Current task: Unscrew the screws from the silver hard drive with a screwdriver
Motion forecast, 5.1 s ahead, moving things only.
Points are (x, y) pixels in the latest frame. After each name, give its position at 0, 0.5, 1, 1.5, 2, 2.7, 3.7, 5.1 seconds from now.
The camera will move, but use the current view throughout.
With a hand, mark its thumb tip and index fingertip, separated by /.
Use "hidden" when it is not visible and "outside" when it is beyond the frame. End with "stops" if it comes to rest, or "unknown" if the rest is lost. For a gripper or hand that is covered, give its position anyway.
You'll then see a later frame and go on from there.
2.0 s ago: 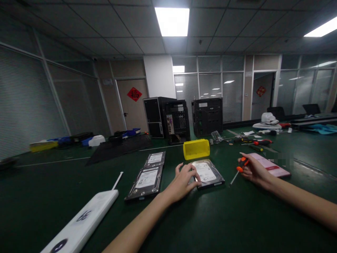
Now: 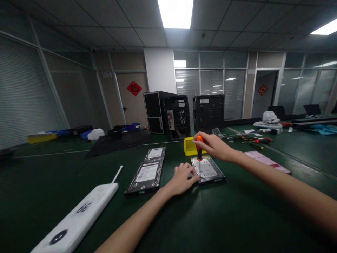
right hand: (196, 144)/(196, 143) (197, 144)/(195, 143) (196, 144)/(195, 144) (196, 144)/(194, 143) (194, 144)/(194, 144) (197, 142)/(192, 139) (197, 146)/(195, 143) (190, 150)/(189, 148)

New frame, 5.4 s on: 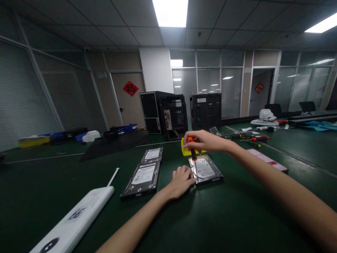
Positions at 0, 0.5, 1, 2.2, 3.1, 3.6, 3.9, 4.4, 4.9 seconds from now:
right hand: (187, 148)/(186, 147) (187, 148)/(186, 146) (187, 148)/(186, 146) (191, 147)/(189, 146) (194, 145)/(188, 143) (194, 144)/(188, 142) (194, 144)/(188, 143) (194, 145)/(189, 143) (191, 150)/(191, 147)

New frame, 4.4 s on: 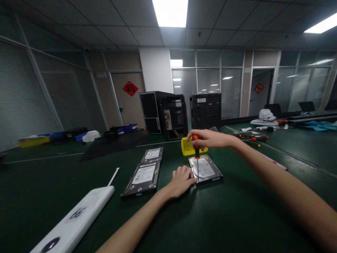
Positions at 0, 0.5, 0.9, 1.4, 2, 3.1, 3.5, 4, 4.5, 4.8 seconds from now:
left hand: (197, 178)/(193, 181) (197, 178)/(194, 180) (197, 177)/(194, 180) (197, 175)/(195, 174) (202, 177)/(200, 176) (201, 172)/(198, 174) (200, 171)/(198, 174) (200, 172)/(197, 174) (203, 188)/(198, 172) (203, 187)/(196, 176)
right hand: (195, 144)/(189, 143) (192, 150)/(191, 147) (190, 151)/(193, 146) (190, 146)/(191, 144) (192, 149)/(189, 147) (188, 144)/(183, 141) (188, 143)/(189, 146) (190, 140)/(184, 144) (188, 145)/(184, 146) (191, 140)/(187, 145)

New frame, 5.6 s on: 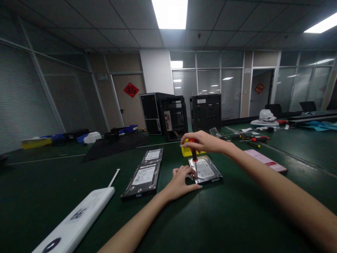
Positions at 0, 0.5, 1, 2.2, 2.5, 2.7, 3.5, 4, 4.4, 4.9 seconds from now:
right hand: (185, 149)/(183, 147) (187, 145)/(183, 144) (188, 144)/(187, 149) (185, 149)/(186, 148) (189, 141)/(189, 148) (188, 145)/(186, 146) (188, 145)/(185, 145) (190, 143)/(188, 150) (184, 147)/(187, 153) (188, 146)/(189, 148)

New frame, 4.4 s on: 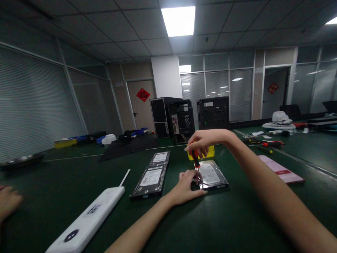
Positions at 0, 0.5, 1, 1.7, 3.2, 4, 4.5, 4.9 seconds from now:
orange and black screwdriver: (197, 165) (200, 162) (198, 162) (199, 163) (197, 161) (222, 135) hidden hidden
left hand: (207, 193)/(203, 180) (206, 193)/(202, 179) (206, 192)/(202, 180) (206, 193)/(203, 180) (204, 189)/(200, 179) (201, 180)/(200, 182) stops
right hand: (188, 151)/(191, 157) (193, 150)/(193, 152) (186, 152)/(193, 150) (187, 149)/(198, 154) (182, 151)/(191, 151) (209, 120)/(208, 123) (201, 152)/(201, 149) (200, 154)/(201, 153)

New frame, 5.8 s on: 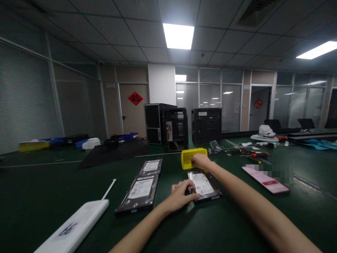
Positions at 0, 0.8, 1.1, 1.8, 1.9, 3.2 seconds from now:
left hand: (199, 196)/(196, 191) (200, 190)/(196, 188) (199, 187)/(196, 188) (190, 184)/(192, 183) (189, 185)/(192, 182) (188, 189)/(191, 181)
right hand: (194, 164)/(192, 164) (196, 164)/(197, 163) (198, 159)/(199, 156) (202, 190)/(198, 189) (202, 195)/(198, 194) (209, 187)/(205, 184)

